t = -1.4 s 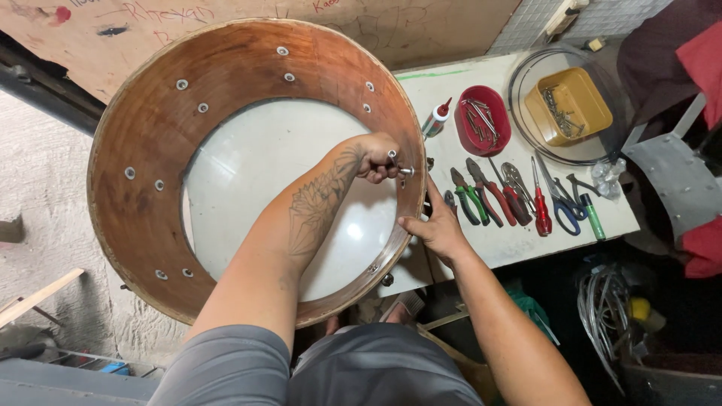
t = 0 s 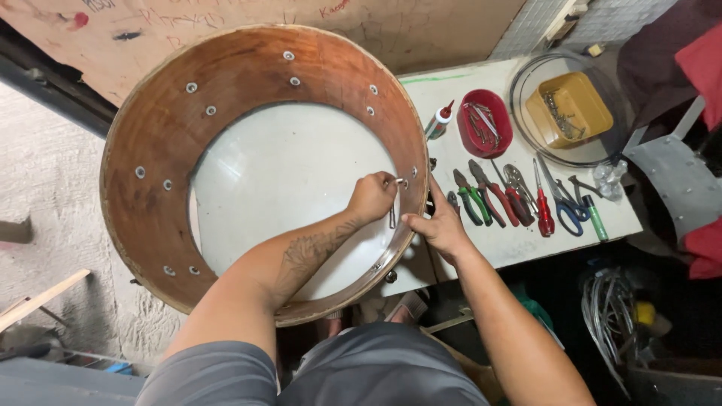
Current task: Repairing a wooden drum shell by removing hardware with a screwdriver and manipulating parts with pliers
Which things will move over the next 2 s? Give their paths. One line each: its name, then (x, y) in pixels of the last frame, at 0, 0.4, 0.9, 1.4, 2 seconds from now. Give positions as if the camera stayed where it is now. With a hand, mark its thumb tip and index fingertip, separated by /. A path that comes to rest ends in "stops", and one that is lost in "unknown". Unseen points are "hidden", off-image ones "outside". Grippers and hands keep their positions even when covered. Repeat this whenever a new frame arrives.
metal socket wrench: (393, 201) (395, 182) (400, 169) (400, 165) (399, 201)
left hand: (396, 184)/(394, 183) (405, 170)/(403, 177) (405, 171)/(403, 178) (407, 170)/(404, 180) (403, 175)/(401, 181)

